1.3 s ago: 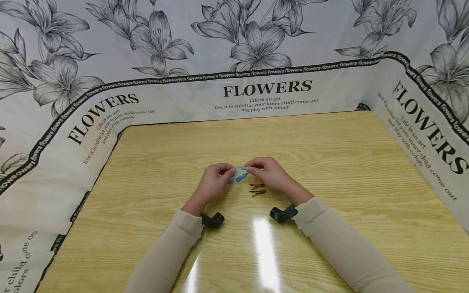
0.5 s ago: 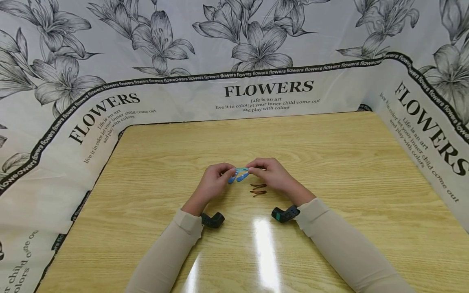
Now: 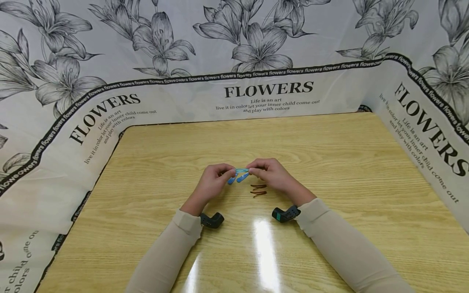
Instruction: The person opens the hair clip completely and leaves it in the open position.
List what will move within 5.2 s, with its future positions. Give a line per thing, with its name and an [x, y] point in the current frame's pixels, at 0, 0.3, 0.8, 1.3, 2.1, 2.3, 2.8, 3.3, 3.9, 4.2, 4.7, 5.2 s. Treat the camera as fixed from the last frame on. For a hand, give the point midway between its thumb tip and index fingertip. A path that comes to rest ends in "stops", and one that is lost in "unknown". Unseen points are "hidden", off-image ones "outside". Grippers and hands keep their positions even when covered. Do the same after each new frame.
light teal hair clip: [242, 170] [242, 170] [242, 170] [242, 171] [241, 179] [242, 180] [241, 184] [242, 188] stops
left hand: [243, 171] [243, 171] [245, 171] [245, 173] [244, 179] [243, 181] [243, 184] [243, 188] stops
right hand: [254, 169] [254, 169] [255, 169] [255, 169] [254, 176] [253, 178] [253, 183] [253, 187] stops

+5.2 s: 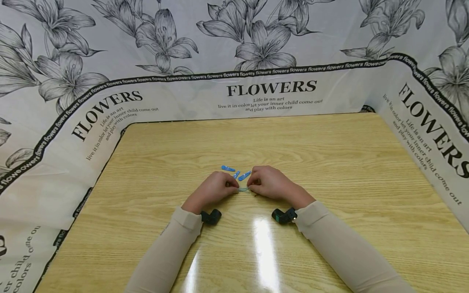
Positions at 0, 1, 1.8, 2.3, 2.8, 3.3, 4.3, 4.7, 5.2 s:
left hand: [246, 189] [246, 180] [246, 178] [247, 179] [247, 179] [247, 179] [246, 172] stops
right hand: [255, 187] [255, 179] [255, 174] [256, 173] [257, 173] [259, 174] [257, 169] stops

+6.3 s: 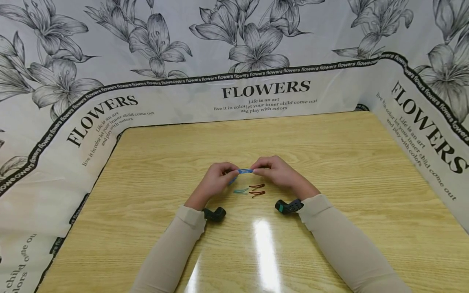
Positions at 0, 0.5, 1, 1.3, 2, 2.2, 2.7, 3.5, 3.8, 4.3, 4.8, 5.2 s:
blue hair clip: [245, 171] [246, 171] [246, 171] [246, 172] [245, 172] [245, 172] [246, 173] [247, 176] [247, 178] stops
left hand: [247, 171] [247, 171] [247, 171] [247, 171] [247, 171] [247, 172] [248, 173] [248, 177] [249, 180] stops

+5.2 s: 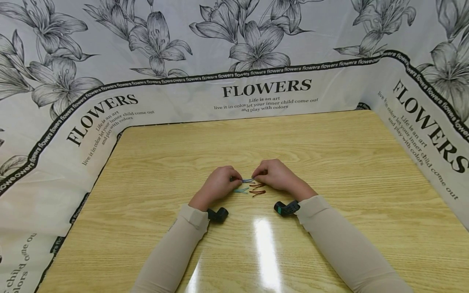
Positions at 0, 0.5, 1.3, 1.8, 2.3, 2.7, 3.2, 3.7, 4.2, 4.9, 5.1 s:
blue hair clip: [233, 179] [233, 179] [233, 179] [233, 179] [232, 179] [232, 179] [232, 180] [232, 179] [230, 176] [230, 170] [230, 169]
left hand: [250, 181] [249, 180] [244, 175] [238, 175] [235, 179] [234, 182] [234, 183] [234, 183] [233, 180] [232, 171] [232, 169]
right hand: [260, 177] [259, 177] [253, 173] [248, 173] [245, 174] [244, 174] [244, 175] [244, 176] [243, 173] [243, 169] [243, 168]

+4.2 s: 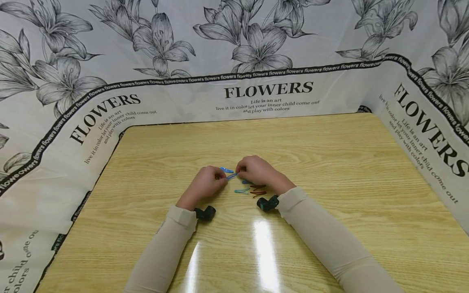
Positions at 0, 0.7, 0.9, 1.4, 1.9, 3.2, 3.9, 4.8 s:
blue hair clip: [232, 177] [231, 170] [231, 169] [234, 166] [237, 165] [240, 167] stops
left hand: [234, 181] [233, 172] [233, 170] [236, 168] [239, 167] stops
right hand: [244, 174] [244, 169] [244, 169] [247, 165] [249, 165] [252, 166] stops

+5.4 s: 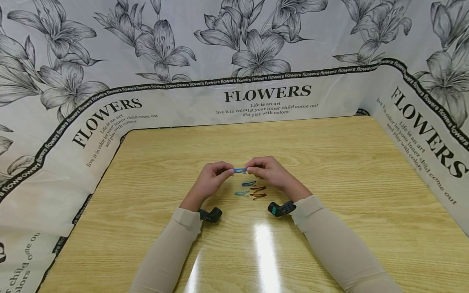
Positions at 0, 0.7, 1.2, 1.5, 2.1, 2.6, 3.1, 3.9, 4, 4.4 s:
blue hair clip: [240, 171] [239, 170] [238, 171] [237, 172] [235, 174] [234, 177] [233, 179] [232, 181] stops
left hand: [242, 171] [241, 170] [240, 171] [239, 171] [238, 173] [237, 174] [236, 175] [234, 180] stops
right hand: [253, 169] [252, 169] [250, 170] [249, 171] [248, 173] [247, 176] [246, 178] [244, 180] stops

